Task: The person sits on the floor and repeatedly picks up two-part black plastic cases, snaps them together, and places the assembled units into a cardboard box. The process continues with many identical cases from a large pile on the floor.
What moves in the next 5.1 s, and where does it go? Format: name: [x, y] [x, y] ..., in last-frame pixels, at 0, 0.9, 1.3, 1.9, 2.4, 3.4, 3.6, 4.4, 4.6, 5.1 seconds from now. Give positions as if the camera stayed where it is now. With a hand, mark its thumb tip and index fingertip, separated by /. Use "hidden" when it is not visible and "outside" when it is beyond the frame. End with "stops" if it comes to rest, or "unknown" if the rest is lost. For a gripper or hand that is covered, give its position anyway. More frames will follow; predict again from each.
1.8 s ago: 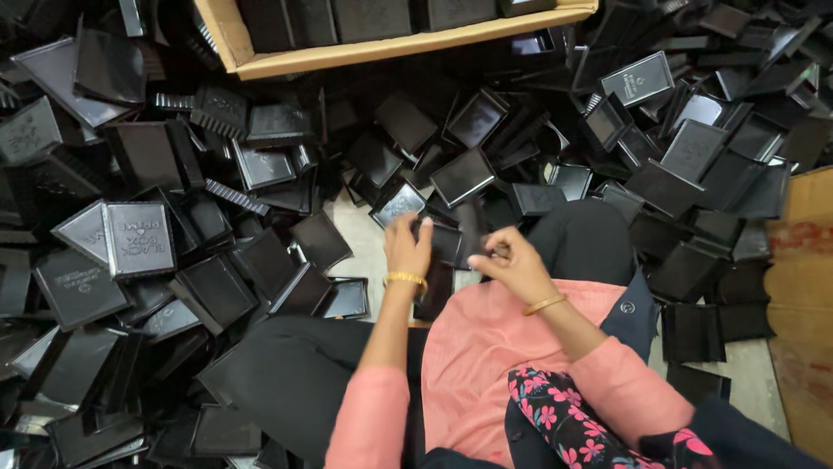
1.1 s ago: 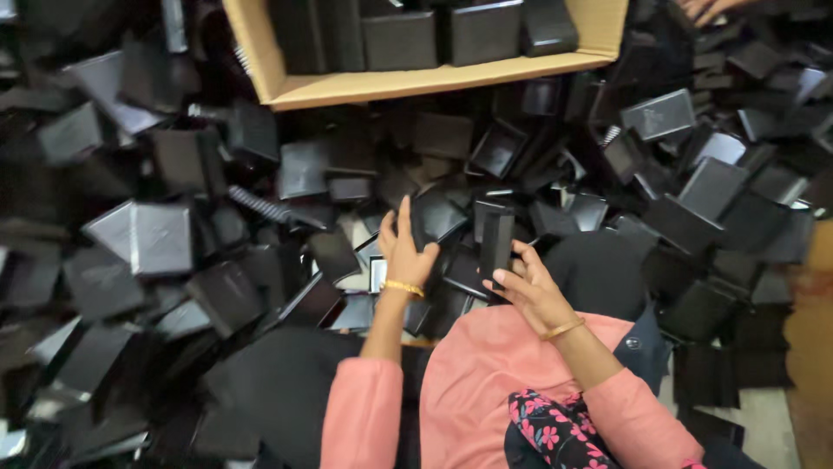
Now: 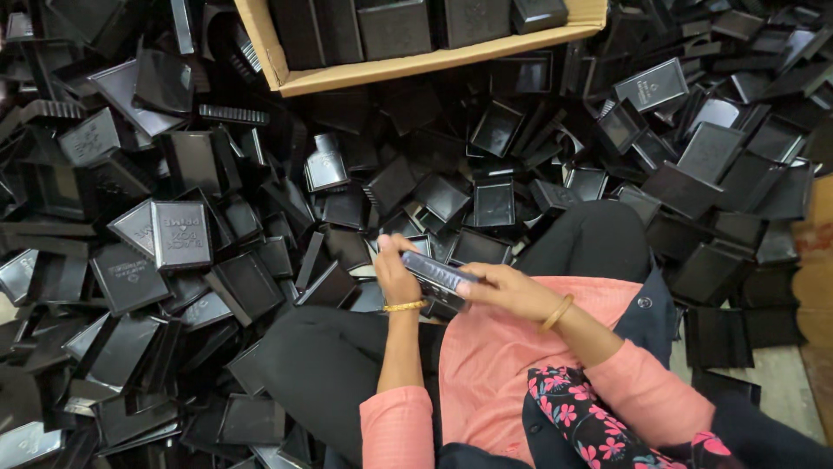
black plastic case half: hidden [412, 255] [402, 249] [369, 259] [409, 272] [430, 287] [416, 284] hidden hidden hidden
black plastic case half: hidden hidden [437, 205] [443, 181] [425, 261] [433, 277] [418, 278] hidden hidden hidden
black plastic case half: hidden hidden hidden hidden hidden hidden hidden [393, 237] [381, 247] [365, 263]
black plastic case half: hidden hidden hidden hidden hidden hidden hidden [430, 281] [451, 258] [487, 224]
left hand: [383, 238]/[417, 256] [388, 242]/[376, 233] [396, 254]/[389, 254] [327, 258]/[334, 240] [364, 250]/[392, 231] [383, 243]/[407, 252] [364, 249]/[392, 260] [389, 239]/[365, 210] [367, 239]/[361, 217] [441, 249]/[434, 244]
right hand: [458, 293]/[444, 285] [422, 167]/[429, 157] [454, 236]/[465, 217] [445, 205]/[458, 184] [429, 293]/[434, 250] [451, 309]/[457, 274] [432, 304]/[445, 282] [436, 312]/[438, 257] [452, 281]/[460, 240] [501, 241]/[503, 226]

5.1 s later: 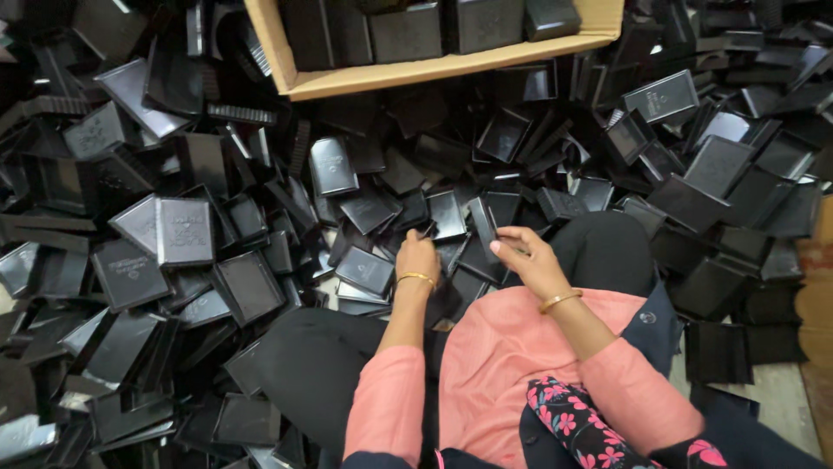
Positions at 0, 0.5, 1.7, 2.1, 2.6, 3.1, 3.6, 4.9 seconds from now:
black plastic case half: [484, 228] [443, 241] [422, 270] hidden hidden hidden hidden hidden
black plastic case half: [424, 236] [415, 256] [419, 279] hidden hidden hidden hidden hidden
black plastic case half: hidden hidden hidden [354, 255] [417, 287] [411, 270] [438, 292] hidden
black plastic case half: hidden hidden hidden hidden [447, 239] [426, 246] [442, 281] hidden
left hand: [437, 251]/[430, 246] [372, 229]/[404, 212] [367, 242]/[396, 256] [392, 255]/[356, 238] [379, 257]/[396, 250] [374, 247]/[399, 221] [384, 241]/[403, 251] [414, 284]/[401, 266]
right hand: [498, 245]/[500, 230] [458, 275]/[459, 238] [431, 294]/[436, 262] [426, 174]/[424, 160] [486, 252]/[491, 213] [433, 279]/[445, 233] [454, 275]/[447, 296] [435, 264]/[427, 259]

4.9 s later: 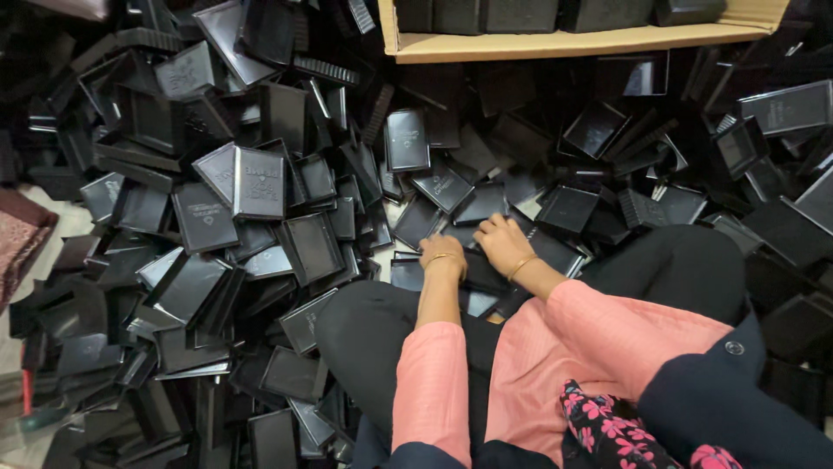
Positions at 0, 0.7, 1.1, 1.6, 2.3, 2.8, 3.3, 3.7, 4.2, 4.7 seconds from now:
black plastic case half: [450, 242] [477, 252] [476, 253] [490, 261] hidden hidden hidden hidden hidden hidden
black plastic case half: [485, 264] [500, 252] [485, 250] [493, 252] hidden hidden hidden hidden hidden hidden
black plastic case half: hidden hidden hidden hidden [448, 223] [457, 251] [461, 238] [473, 233] [470, 240] [479, 255]
black plastic case half: hidden hidden [504, 223] [504, 223] [496, 232] [487, 239] [470, 232] [481, 229] [480, 236] [482, 244]
left hand: [457, 262]/[446, 242] [446, 214]/[462, 210] [420, 222]/[465, 207] [449, 207]/[454, 230] [459, 225]/[447, 217] [430, 216]/[460, 212] [428, 215]/[448, 194] [441, 210]/[464, 189] [435, 214]/[451, 189] [429, 213]/[439, 233]
right hand: [483, 245]/[476, 239] [500, 278]/[511, 226] [482, 284]/[490, 232] [501, 275]/[524, 273] [489, 253]/[488, 242] [482, 246]/[494, 197] [462, 259]/[473, 209] [478, 256]/[488, 211] [478, 260]/[483, 212] [507, 266]/[502, 248]

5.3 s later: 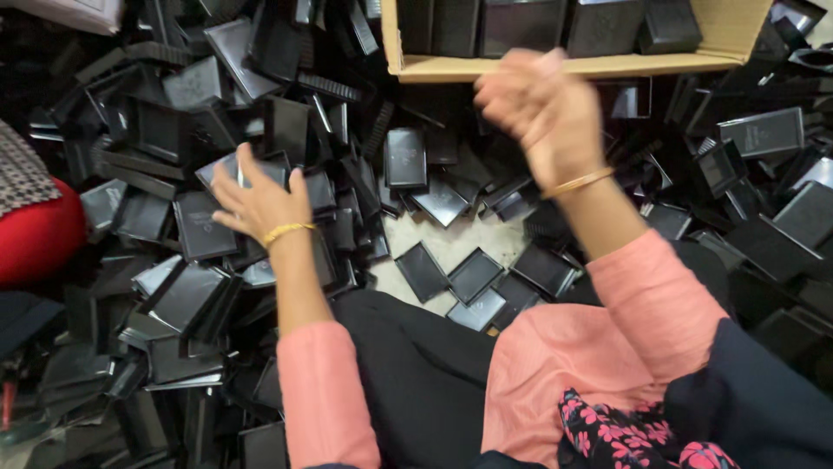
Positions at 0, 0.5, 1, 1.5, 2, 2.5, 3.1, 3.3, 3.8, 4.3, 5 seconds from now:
black plastic case half: hidden [392, 213] [444, 272] [423, 254] [446, 267] [454, 279] hidden hidden hidden hidden hidden
black plastic case half: hidden hidden hidden [466, 229] [457, 255] [457, 268] hidden hidden hidden hidden hidden
black plastic case half: hidden hidden hidden hidden hidden hidden [424, 227] [430, 228] [447, 256] [468, 287] hidden
black plastic case half: hidden hidden hidden hidden hidden [483, 256] [483, 256] [486, 263] [504, 242] [476, 278] hidden
left hand: [305, 180]/[256, 155] [401, 228]/[354, 186] [404, 235]/[433, 231] [376, 233]/[404, 217] [419, 231]/[445, 219] [400, 230]/[423, 249] [410, 218]/[404, 204] [434, 226]/[425, 208] [405, 226]/[442, 204] [429, 222]/[459, 241] [472, 216]/[464, 215]
right hand: [515, 91]/[500, 93] [434, 223]/[440, 185] [495, 256]/[493, 210] [478, 257]/[446, 203] [451, 242]/[461, 229] [464, 302]/[473, 279] [470, 237]/[478, 209] [495, 289]/[500, 264] [516, 279]/[518, 240] [502, 293]/[480, 280] [600, 152]/[595, 137]

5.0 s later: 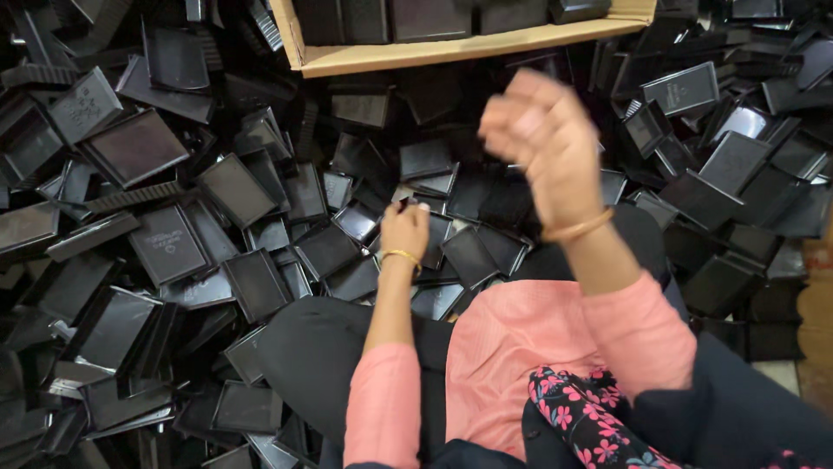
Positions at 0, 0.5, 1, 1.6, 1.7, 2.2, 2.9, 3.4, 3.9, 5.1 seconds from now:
black plastic case half: [411, 208] [414, 241] [423, 255] [431, 255] [426, 267] [419, 271] hidden hidden hidden hidden
black plastic case half: hidden [491, 239] [459, 235] [439, 250] [431, 262] [423, 262] hidden hidden hidden hidden
black plastic case half: hidden hidden hidden hidden hidden hidden [421, 219] [372, 237] [414, 265] [379, 198]
black plastic case half: hidden hidden hidden hidden hidden hidden hidden [434, 286] [444, 246] [387, 190]
left hand: [423, 204]/[416, 205] [386, 240]/[390, 212] [398, 228]/[420, 214] [394, 221]/[424, 208] [400, 222]/[423, 224] [364, 231]/[385, 242] [413, 235]/[396, 215] [357, 239]/[341, 203] [375, 230]/[406, 225] [340, 213]/[352, 220]
right hand: [523, 126]/[517, 112] [488, 219]/[500, 202] [459, 268]/[477, 236] [438, 283]/[450, 242] [442, 282]/[437, 260] [435, 284]/[440, 256] [473, 276]/[466, 236] [446, 306]/[442, 292] [437, 284]/[452, 234] [410, 208]/[429, 191]

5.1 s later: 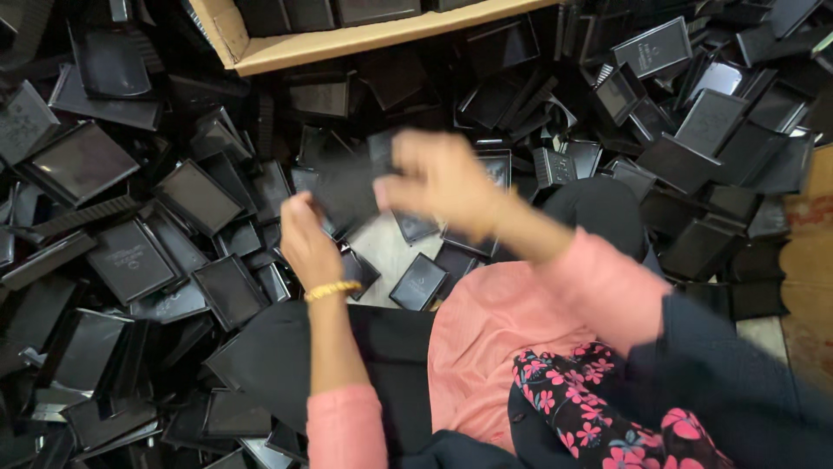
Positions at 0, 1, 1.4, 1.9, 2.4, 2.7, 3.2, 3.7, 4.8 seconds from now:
black plastic case half: hidden [368, 210] [363, 225] [367, 237] [323, 173] hidden hidden hidden hidden
black plastic case half: hidden [415, 206] [376, 204] [371, 224] [324, 166] hidden hidden hidden hidden
black plastic case half: hidden hidden hidden [360, 216] [360, 216] [360, 216] [359, 200] [354, 239] [368, 249]
black plastic case half: hidden hidden hidden hidden hidden hidden [478, 163] [413, 206] [400, 242]
left hand: [313, 205]/[329, 211] [345, 207]/[337, 182] [324, 197]/[350, 179] [309, 192]/[342, 191] [271, 205]/[316, 202] [367, 215]/[350, 210] [375, 202]/[358, 187] [349, 195]/[381, 185] [337, 206]/[367, 212]
right hand: [379, 194]/[398, 174] [442, 214]/[425, 180] [381, 227]/[381, 182] [395, 230]/[374, 231] [345, 180]/[389, 177] [390, 160]/[393, 156] [469, 165]/[468, 156] [424, 236]/[407, 193] [400, 266]/[393, 216]

